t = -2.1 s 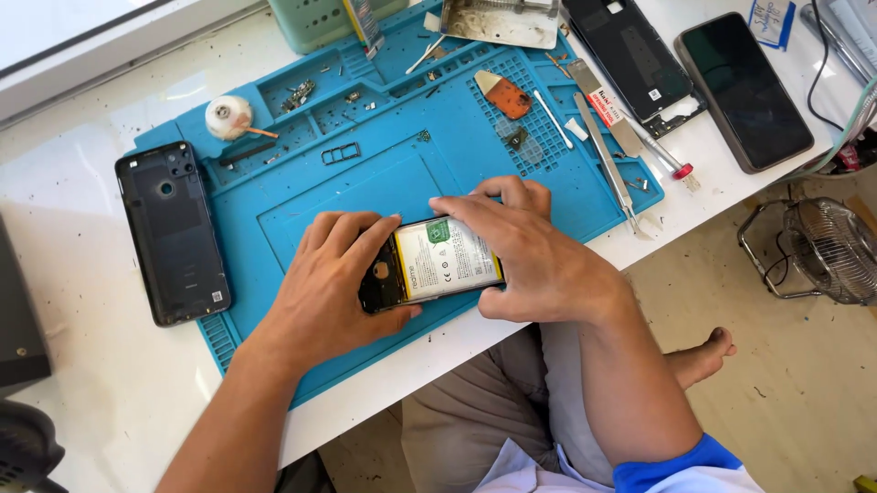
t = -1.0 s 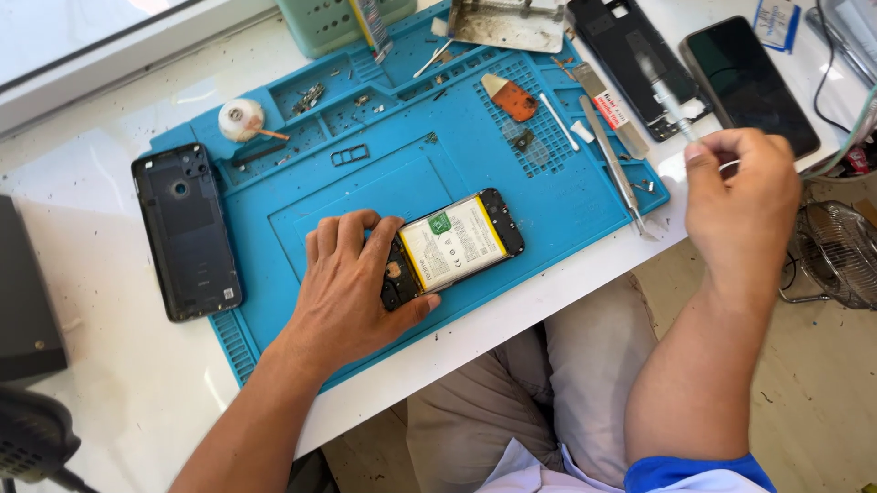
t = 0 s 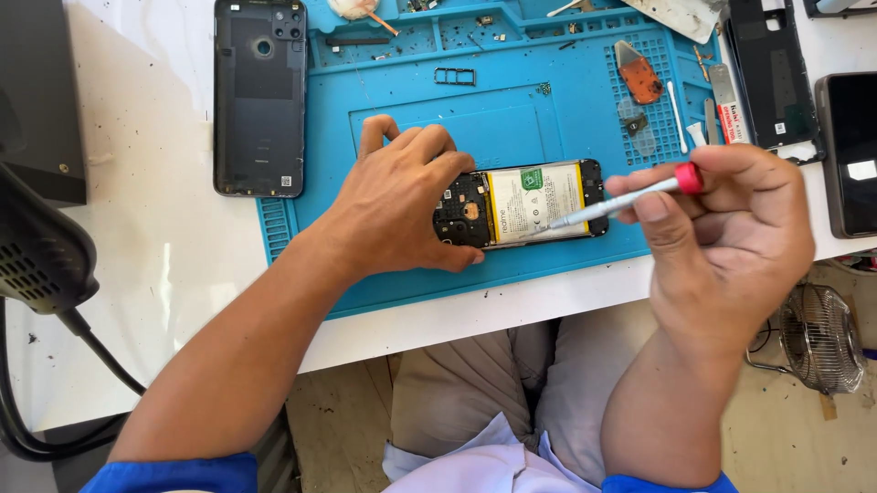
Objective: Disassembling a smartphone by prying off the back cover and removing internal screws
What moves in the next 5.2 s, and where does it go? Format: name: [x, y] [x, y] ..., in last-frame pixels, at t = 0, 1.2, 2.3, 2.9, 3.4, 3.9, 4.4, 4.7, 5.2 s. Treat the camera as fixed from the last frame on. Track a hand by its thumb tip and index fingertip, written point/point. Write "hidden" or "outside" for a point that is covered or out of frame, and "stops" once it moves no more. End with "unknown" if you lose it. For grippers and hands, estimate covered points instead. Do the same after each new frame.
opened smartphone with exposed battery: [518, 204] [523, 202] [524, 203] [532, 202] [533, 202] [543, 196] stops
silver screwdriver with red cap: [607, 207] [560, 211] [555, 225] [562, 225] [566, 223] [583, 213] [585, 211] [578, 220] [581, 211]
left hand: [480, 267]/[470, 169] [491, 281]/[475, 175] [494, 283]/[474, 180] [472, 187]/[480, 174] [483, 195]/[488, 176] [494, 225]/[495, 202] [492, 229]/[496, 167] [479, 179]/[494, 158] [489, 206]/[500, 198]
right hand: [653, 188]/[707, 162] [588, 203]/[615, 169] [532, 234]/[563, 199] [548, 232]/[567, 196] [553, 226]/[571, 192] [561, 219]/[577, 180] [558, 220]/[574, 181] [547, 224]/[565, 194] [544, 229]/[566, 190]

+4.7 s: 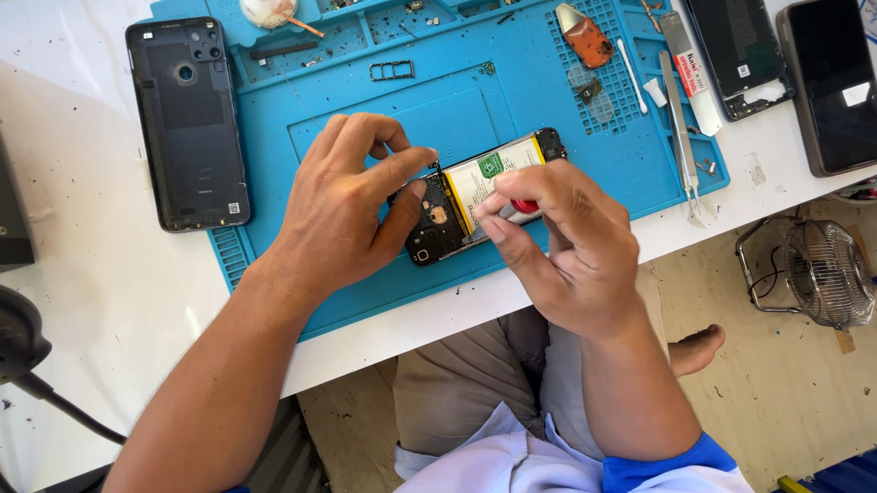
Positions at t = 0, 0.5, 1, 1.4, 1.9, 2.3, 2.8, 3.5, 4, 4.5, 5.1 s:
opened smartphone with exposed battery: [478, 194] [478, 192] [477, 194] [477, 193] [476, 194] [482, 192] [475, 196] [475, 196] [515, 187] [521, 186] [527, 184]
silver screwdriver with red cap: [502, 218] [505, 208] [504, 209] [505, 206] [519, 203] [522, 199] [510, 198] [459, 217] hidden hidden hidden
left hand: [420, 179]/[432, 154] [436, 205]/[446, 195] [431, 204]/[443, 194] [430, 215]/[447, 210] [458, 253]/[458, 226] [454, 233]/[450, 223] [353, 123]/[352, 108] [408, 159]/[401, 156] [406, 180]/[404, 165] [407, 187]/[416, 177] [417, 193]/[422, 182]
right hand: [490, 218]/[500, 186] [487, 224]/[503, 180] [492, 229]/[515, 165] [499, 220]/[516, 159] [519, 213]/[554, 142] [524, 210]/[577, 137] [510, 207]/[560, 139] [451, 229]/[476, 187] [435, 237]/[444, 205] [455, 230]/[450, 189] [453, 237]/[458, 205]

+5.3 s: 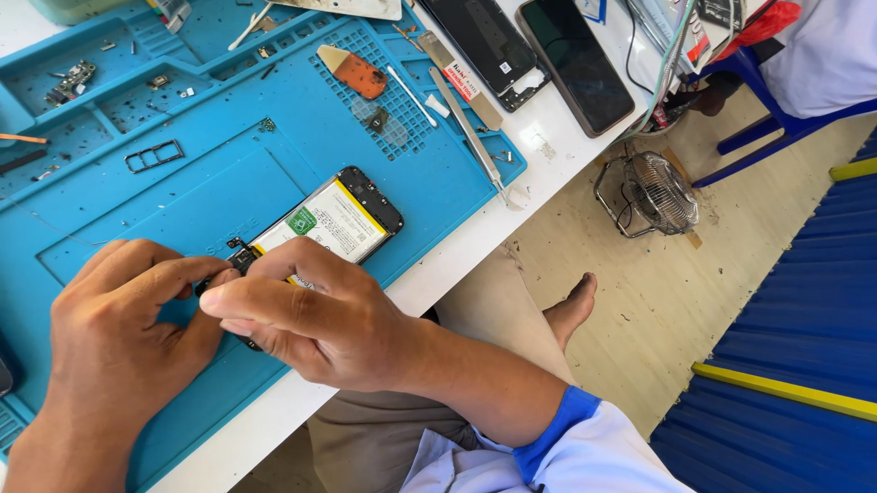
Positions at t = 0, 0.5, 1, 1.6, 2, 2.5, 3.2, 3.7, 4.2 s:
left hand: [218, 281]/[225, 272] [219, 281]/[231, 278] [225, 279]/[232, 277] [223, 277]/[224, 287] [222, 278]/[220, 296] [223, 279]/[216, 303] [228, 282]/[237, 280] [234, 277]/[232, 288] [218, 309]/[239, 313]
right hand: [236, 324]/[218, 297] [237, 330]/[219, 299] [239, 328]/[221, 288] [258, 314]/[225, 280] [258, 312]/[224, 278] [257, 309]/[227, 278] [246, 321]/[230, 288] [266, 305]/[236, 270] [262, 309]/[237, 279]

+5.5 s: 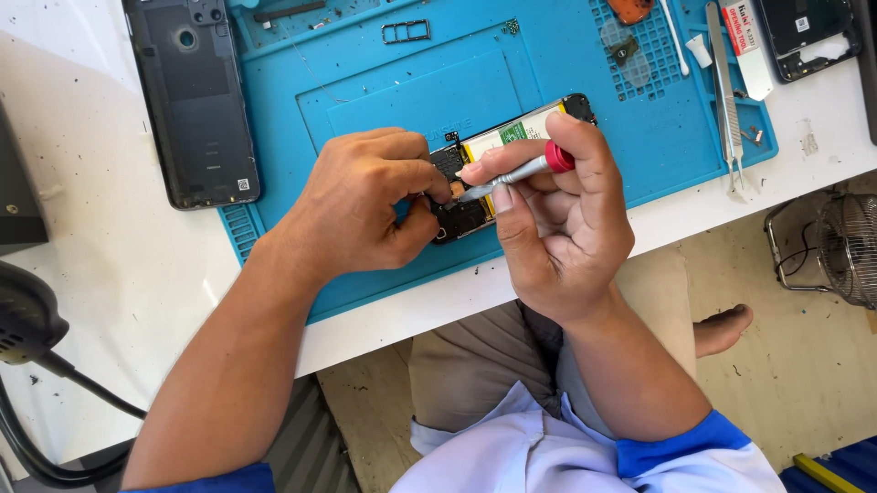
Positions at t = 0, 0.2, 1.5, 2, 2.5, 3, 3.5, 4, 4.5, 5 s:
opened smartphone with exposed battery: [503, 164] [500, 163] [504, 167] [504, 167] [504, 167] [511, 162] [536, 154] [526, 156] [529, 155] [535, 150]
silver screwdriver with red cap: [510, 178] [523, 174] [490, 168] [467, 158] [448, 140] [429, 121] [410, 102] [417, 101] [424, 99] [424, 98]
left hand: [416, 204]/[445, 202] [437, 211]/[451, 201] [386, 100]/[377, 98] [392, 107]/[383, 108] [357, 136]/[364, 132] [359, 144]/[351, 170] [396, 140]/[366, 183] [402, 160]/[366, 188] [397, 166]/[372, 190] [400, 164]/[364, 191]
right hand: [506, 191]/[555, 120] [520, 188]/[581, 115] [492, 173]/[538, 137] [466, 165]/[493, 120] [388, 126]/[363, 75] [423, 126]/[401, 84] [432, 123]/[417, 74] [440, 125]/[429, 74] [440, 124]/[432, 68] [441, 126]/[437, 69]

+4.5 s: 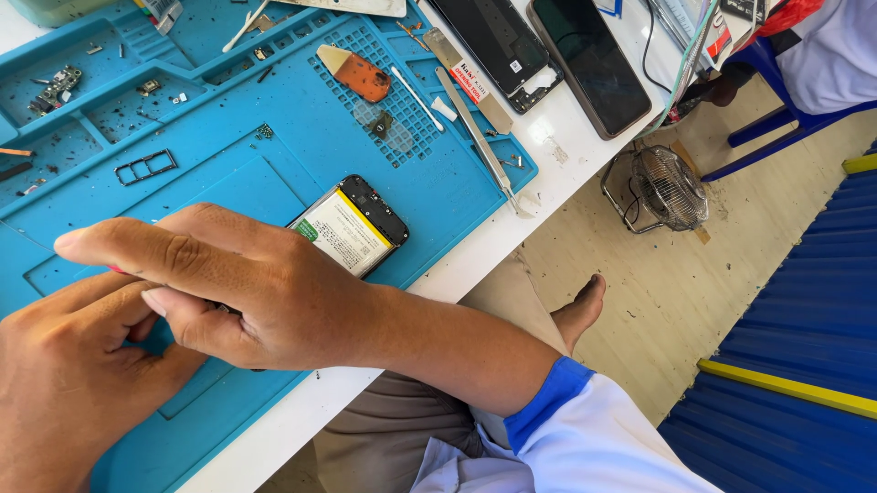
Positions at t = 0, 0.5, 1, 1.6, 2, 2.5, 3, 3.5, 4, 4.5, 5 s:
opened smartphone with exposed battery: [317, 248] [314, 246] [315, 245] [280, 279] [274, 283] [266, 288] [255, 294] [249, 294] [296, 260] [285, 275] [293, 268]
silver screwdriver with red cap: [121, 271] [116, 273] [128, 268] [146, 270] [153, 269] [157, 268] [157, 269] [159, 264] [146, 279] [209, 290] [200, 288]
left hand: [182, 304]/[155, 343] [182, 302]/[141, 350] [181, 304]/[131, 351] [173, 324]/[193, 302] [172, 323]/[194, 301] [168, 326]/[191, 302] [159, 323]/[185, 299] [153, 310]/[181, 289] [153, 309]/[162, 329] [168, 317]/[192, 298] [178, 322]/[199, 301]
right hand: [167, 278]/[104, 246] [165, 282]/[107, 247] [168, 281]/[115, 241] [143, 286]/[96, 230] [173, 279]/[110, 216] [178, 279]/[114, 212] [175, 281]/[118, 211] [176, 276]/[117, 204] [217, 267]/[169, 215] [216, 281]/[207, 275] [202, 303]/[163, 260]

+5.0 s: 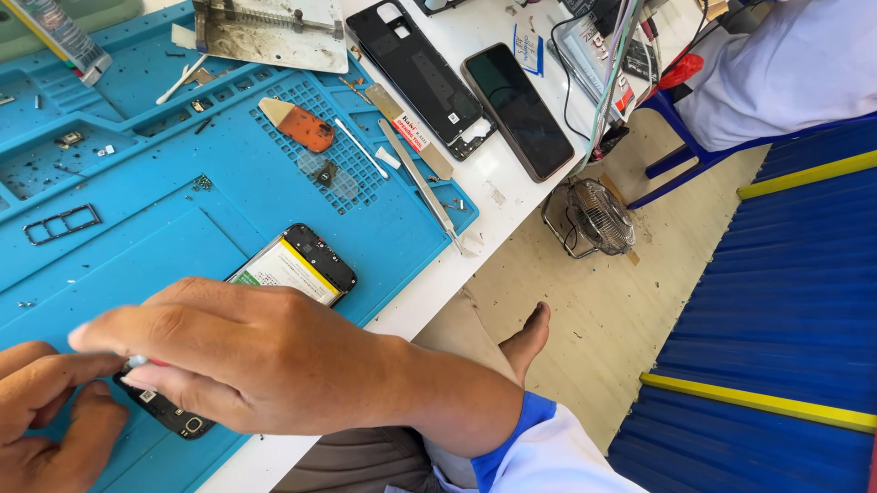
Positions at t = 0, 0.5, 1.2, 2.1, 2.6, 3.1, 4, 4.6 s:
opened smartphone with exposed battery: [240, 326] [248, 304] [239, 304] [248, 309] [250, 334] [239, 336] stops
silver screwdriver with red cap: [137, 362] hidden hidden hidden [159, 365] [216, 360] [184, 381] [174, 391]
left hand: [103, 393]/[128, 366] [99, 380]/[54, 433] [111, 384]/[121, 414] [121, 368]/[60, 423] [143, 366]/[133, 363] [112, 372]/[121, 373] [44, 362]/[82, 338] [29, 365]/[83, 338]
right hand: [138, 377]/[94, 336] [101, 378]/[42, 362] [90, 383]/[51, 361] [114, 375]/[63, 338] [143, 385]/[135, 350] [232, 370]/[197, 353] [203, 390]/[170, 373] [200, 395]/[159, 381]

